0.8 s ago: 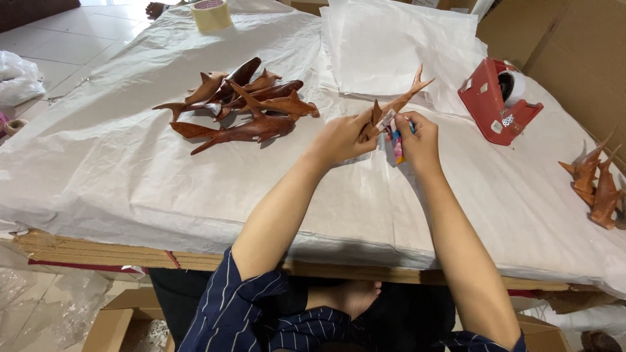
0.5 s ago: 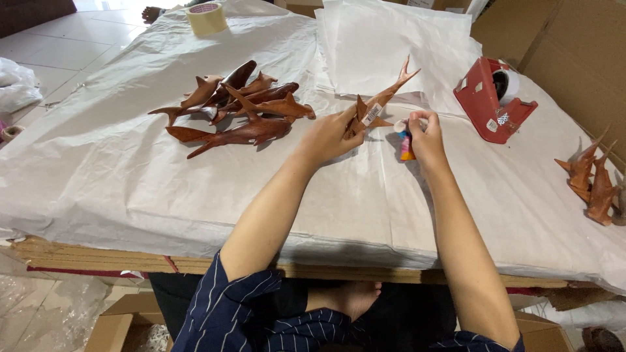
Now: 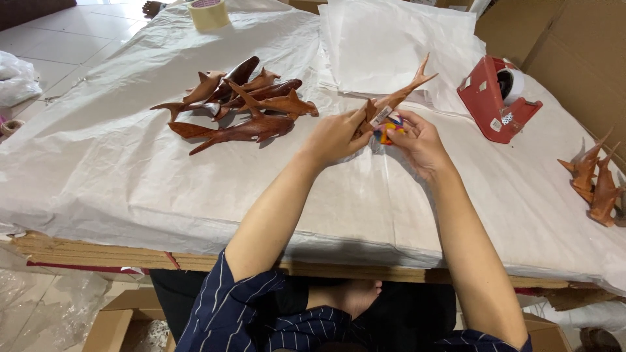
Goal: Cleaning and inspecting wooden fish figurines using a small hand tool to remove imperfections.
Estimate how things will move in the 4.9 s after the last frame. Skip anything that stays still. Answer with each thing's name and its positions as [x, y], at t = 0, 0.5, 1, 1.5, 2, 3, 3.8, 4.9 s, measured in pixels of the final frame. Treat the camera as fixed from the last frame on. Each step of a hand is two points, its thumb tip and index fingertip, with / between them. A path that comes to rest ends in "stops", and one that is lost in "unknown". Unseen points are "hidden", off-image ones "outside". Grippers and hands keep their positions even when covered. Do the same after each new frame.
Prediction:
carved wooden shark figurine: [381, 109] [380, 108] [374, 94] [380, 111] [368, 118] [371, 126] stops
small multicolored cloth: [391, 131] [391, 126] [405, 123] [415, 109] [368, 123] [366, 137] [383, 129] [415, 133]
left hand: [372, 135]/[369, 110] [378, 139]/[368, 119] [369, 123]/[365, 94] [363, 128]/[377, 103] [361, 132]/[362, 121] [359, 146]/[368, 126] [369, 121]/[370, 113] [364, 114]/[363, 104]
right hand: [387, 132]/[393, 113] [389, 119]/[389, 119] [402, 108]/[399, 116] [416, 105]/[417, 95] [368, 127]/[367, 108] [365, 144]/[363, 134] [377, 129]/[377, 118] [404, 130]/[410, 119]

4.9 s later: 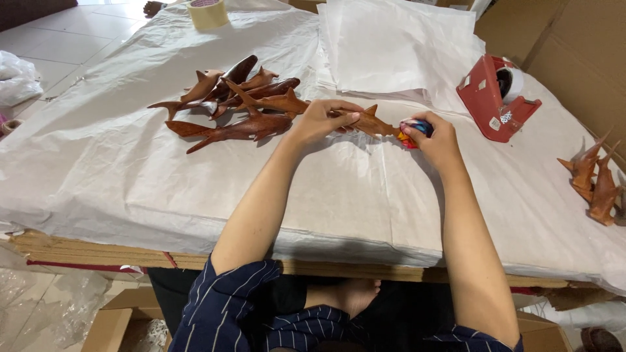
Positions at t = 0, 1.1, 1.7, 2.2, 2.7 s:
carved wooden shark figurine: [368, 122] [366, 110] [370, 125] [371, 129] [375, 121]
small multicolored cloth: [414, 133] [452, 116] [408, 135] [415, 143] [419, 137]
left hand: [361, 114]/[362, 103] [355, 119]/[357, 102] [357, 132]/[363, 113] [366, 136]/[365, 117] [356, 121]/[364, 107]
right hand: [403, 130]/[408, 118] [457, 101]/[462, 99] [406, 129]/[403, 117] [407, 132]/[408, 127] [412, 122]/[406, 121]

